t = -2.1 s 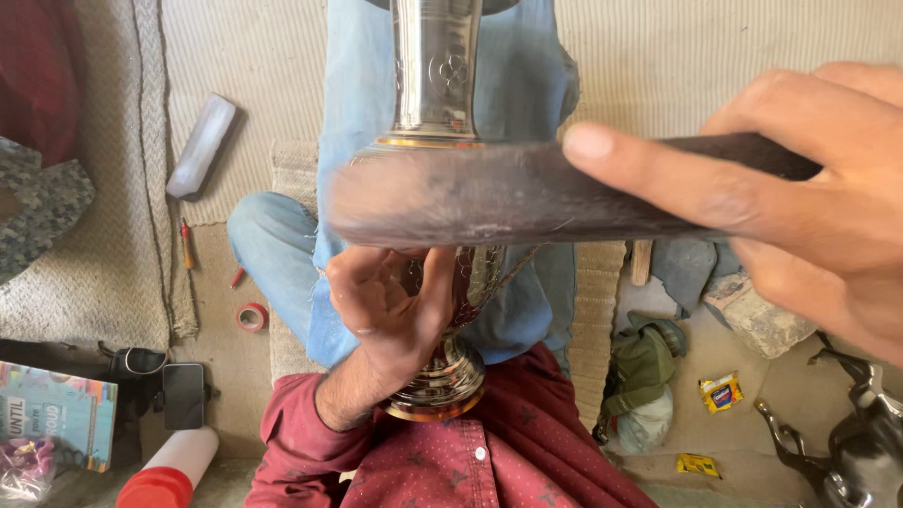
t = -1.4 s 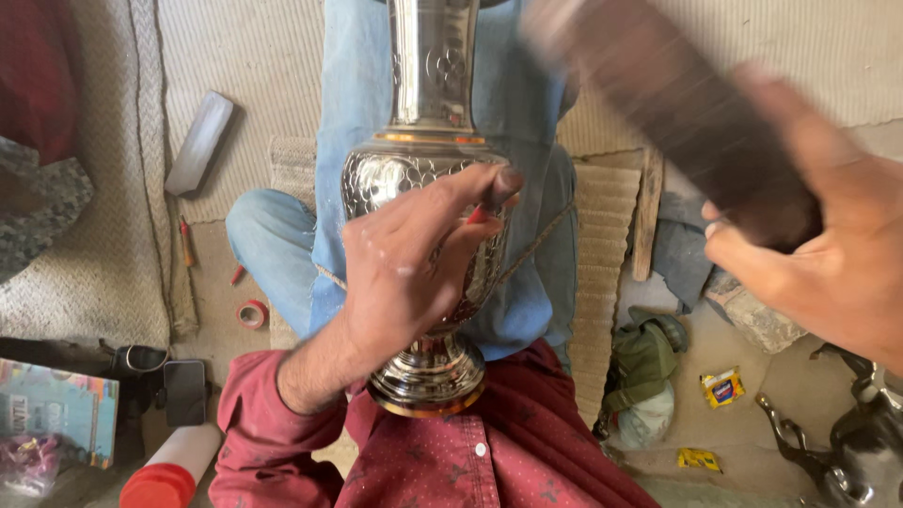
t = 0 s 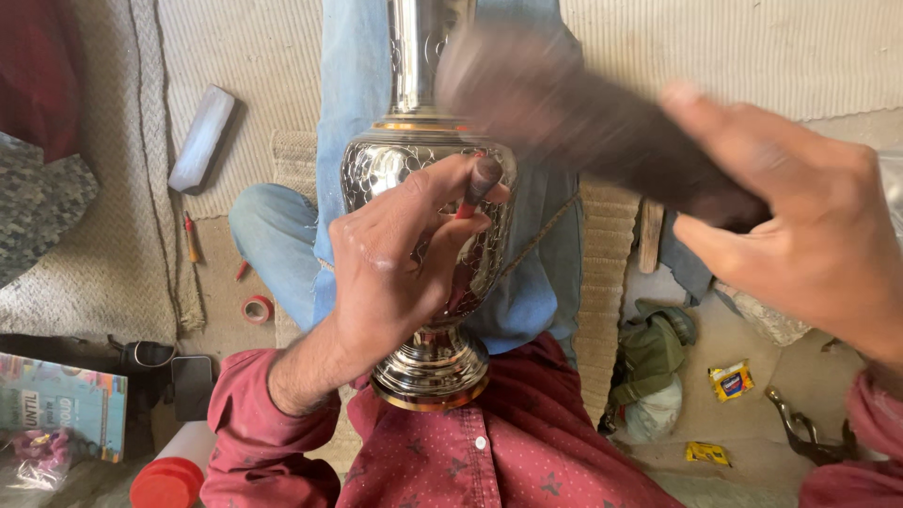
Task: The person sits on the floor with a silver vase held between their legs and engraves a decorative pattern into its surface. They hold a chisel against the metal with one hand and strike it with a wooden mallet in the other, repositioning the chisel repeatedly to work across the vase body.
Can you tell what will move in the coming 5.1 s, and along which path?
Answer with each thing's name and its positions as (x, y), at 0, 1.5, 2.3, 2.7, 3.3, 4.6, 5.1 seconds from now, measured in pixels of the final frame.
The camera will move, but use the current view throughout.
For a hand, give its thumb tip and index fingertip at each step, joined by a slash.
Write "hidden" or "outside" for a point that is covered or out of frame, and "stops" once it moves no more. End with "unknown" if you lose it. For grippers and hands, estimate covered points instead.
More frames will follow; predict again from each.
dark wooden mallet: (607, 127) (686, 249) (663, 153) (821, 145) (622, 171) (649, 273) (651, 281)
metal chisel with red grip: (470, 202) (543, 235) (441, 209) (446, 212) (472, 214) (542, 250) (543, 250)
left hand: (474, 214)/(474, 163) (517, 253)/(588, 211) (457, 219)/(425, 170) (458, 214)/(434, 169) (481, 221)/(478, 165) (514, 272)/(595, 228) (518, 257)/(592, 228)
right hand: (686, 202)/(695, 83) (638, 293)/(693, 252) (564, 276)/(623, 198) (672, 229)/(719, 187) (724, 229)/(714, 106) (607, 310)/(680, 268) (596, 313)/(670, 279)

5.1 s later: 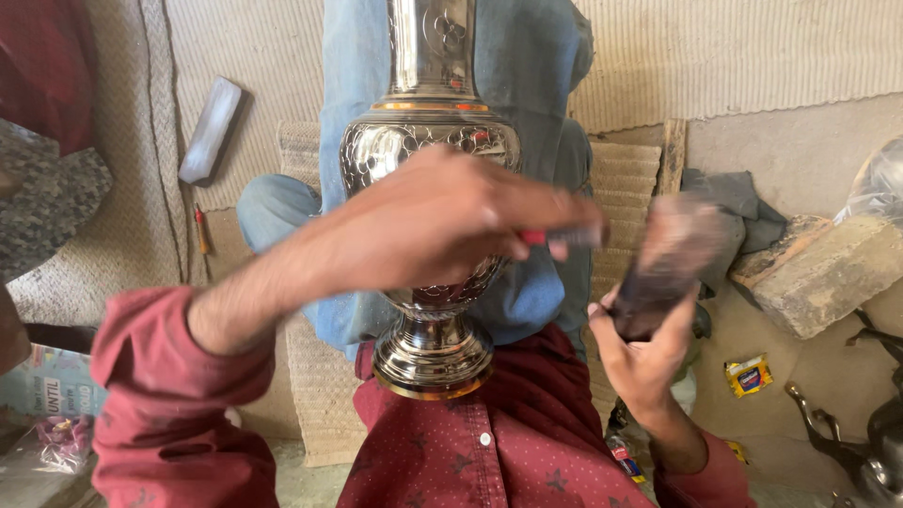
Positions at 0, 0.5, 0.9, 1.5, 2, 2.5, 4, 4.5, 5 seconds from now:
dark wooden mallet: (663, 271) (816, 178) (823, 101) (582, 157) (662, 146) (773, 178) (781, 135) (613, 142) (713, 110)
metal chisel with red grip: (547, 236) (489, 189) (470, 196) (444, 221) (488, 204) (542, 219) (501, 205) (451, 211) (476, 205)
left hand: (522, 243)/(598, 211) (481, 215)/(495, 146) (474, 209)/(471, 154) (461, 211)/(418, 177) (489, 214)/(486, 165) (521, 247)/(584, 181) (491, 218)/(529, 153) (459, 220)/(438, 169) (478, 220)/(472, 172)
right hand: (606, 303)/(683, 269) (696, 228)/(782, 163) (713, 181)/(748, 48) (697, 186)/(659, 91) (727, 218)/(732, 81) (668, 271)/(710, 214) (687, 231)/(762, 138) (724, 202)/(685, 92) (734, 205)/(713, 87)

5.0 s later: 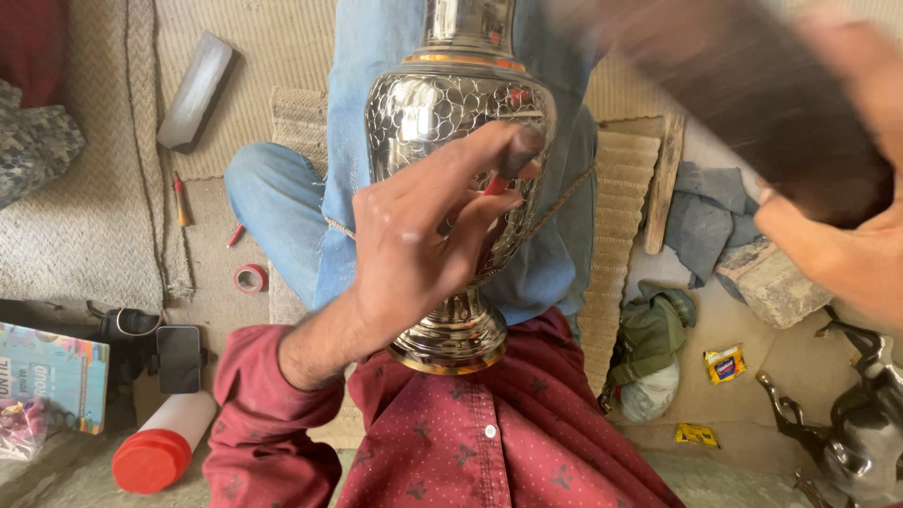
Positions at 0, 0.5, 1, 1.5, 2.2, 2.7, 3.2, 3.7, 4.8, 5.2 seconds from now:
dark wooden mallet: (741, 92) (791, 186) (731, 254) (739, 361) (755, 202) (674, 107) (704, 79) (730, 209) (789, 203) (789, 134)
metal chisel with red grip: (504, 174) (554, 201) (562, 230) (554, 267) (543, 194) (498, 176) (458, 181) (543, 211) (527, 199) (530, 195)
left hand: (501, 191)/(507, 136) (539, 226)/(598, 157) (525, 244)/(619, 211) (522, 274)/(611, 270) (527, 218)/(581, 156) (495, 195)/(507, 134) (473, 199)/(447, 139) (517, 234)/(572, 176) (520, 233)/(560, 160) (513, 214)/(562, 155)
right hand: (749, 189)/(747, 66) (704, 261)/(802, 186) (653, 297)/(690, 272) (640, 309)/(680, 300) (706, 251)/(763, 220) (716, 196)/(749, 76) (738, 182)/(706, 124) (714, 261)/(774, 185) (703, 268)/(840, 224) (713, 225)/(768, 162)

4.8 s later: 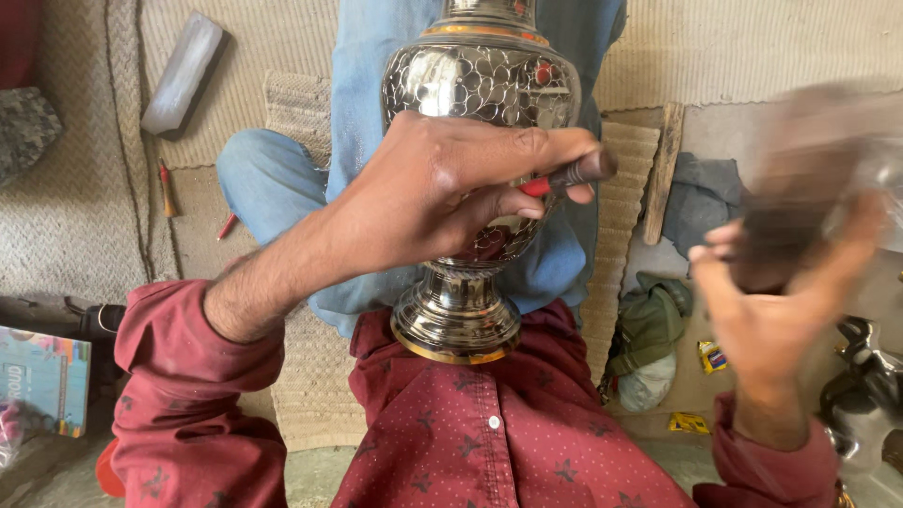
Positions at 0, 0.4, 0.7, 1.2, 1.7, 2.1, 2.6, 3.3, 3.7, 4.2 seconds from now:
dark wooden mallet: (797, 190) (802, 120) (807, 80) (731, 80) (730, 195) (749, 245) (795, 347) (707, 169) (857, 91) (642, 94)
metal chisel with red grip: (550, 182) (552, 178) (499, 166) (466, 179) (557, 202) (571, 231) (563, 263) (530, 191) (504, 183) (471, 184)
left hand: (540, 217)/(590, 139) (531, 199)/(590, 135) (506, 180)/(502, 118) (484, 189)/(456, 131) (536, 221)/(590, 161) (536, 250)/(623, 209) (529, 271)/(623, 262) (520, 217)/(559, 152) (503, 195)/(515, 146) (484, 192)/(463, 147)
right hand: (709, 257)/(848, 210) (722, 212)/(781, 148) (755, 176)/(772, 85) (768, 173)/(753, 104) (724, 254)/(797, 180) (678, 290)/(764, 257) (664, 294)/(699, 296) (763, 234)/(793, 238) (776, 180)/(783, 148) (791, 163)/(776, 136)

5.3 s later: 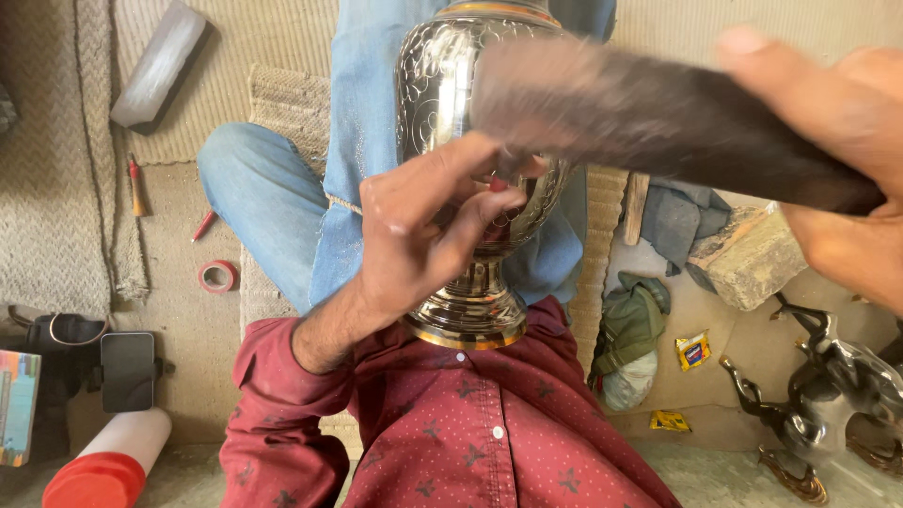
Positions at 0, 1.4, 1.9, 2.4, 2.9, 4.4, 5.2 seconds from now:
dark wooden mallet: (670, 120) (642, 306) (726, 349) (734, 383) (732, 332) (694, 130) (660, 265)
metal chisel with red grip: (501, 179) (559, 281) (576, 212) (565, 264) (568, 255) (509, 183) (562, 251)
left hand: (507, 188)/(507, 130) (532, 265)/(618, 297) (557, 237)/(637, 192) (545, 275)/(626, 285) (535, 246)/(625, 248) (507, 196)/(518, 152) (527, 252)/(608, 240)
right hand: (777, 182)/(775, 133) (635, 285)/(661, 283) (566, 291)/(673, 256) (621, 307)/(653, 304) (638, 279)/(697, 281) (744, 219)/(756, 130) (643, 259)/(676, 265)

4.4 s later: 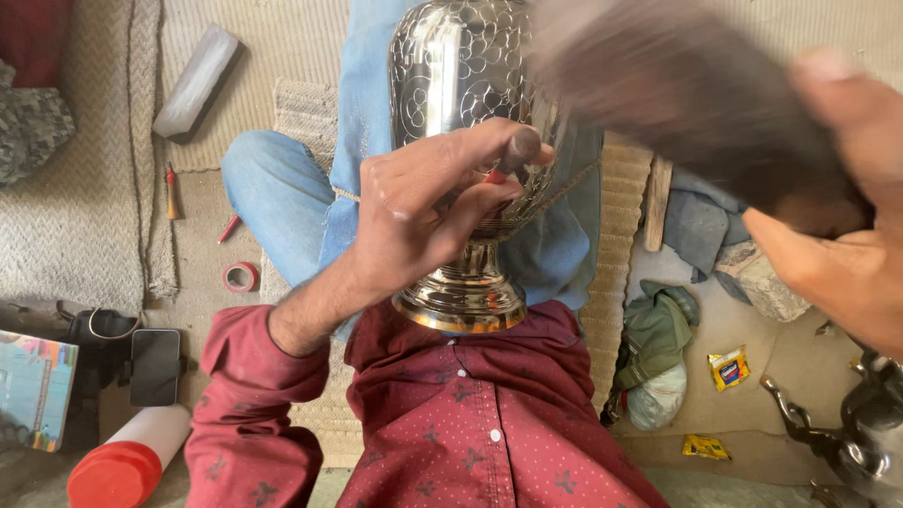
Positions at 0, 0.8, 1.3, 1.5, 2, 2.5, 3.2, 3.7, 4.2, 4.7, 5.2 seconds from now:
dark wooden mallet: (698, 113) (679, 266) (680, 288) (711, 296) (657, 289) (657, 238) (511, 231) (553, 249) (641, 205) (679, 283) (638, 268)
metal chisel with red grip: (504, 168) (561, 238) (575, 222) (571, 244) (564, 251) (564, 221) hidden hidden (507, 202) (556, 239) (569, 227)
left hand: (505, 184)/(509, 133) (527, 241)/(608, 225) (550, 253)/(645, 231) (538, 257)/(631, 241) (525, 252)/(615, 248) (500, 212)/(581, 184) (449, 240)/(422, 203) (442, 233)/(377, 208) (501, 215)/(529, 170) (504, 230)/(593, 218) (539, 248)/(619, 225)
right hand: (761, 207)/(760, 104) (660, 260)/(695, 265) (622, 279)/(684, 268) (632, 288)/(714, 282) (640, 280)/(680, 282) (638, 265)/(719, 247) (713, 245)/(652, 182) (751, 253)/(618, 208) (711, 256)/(731, 178) (632, 277)/(727, 263) (598, 288)/(662, 261)

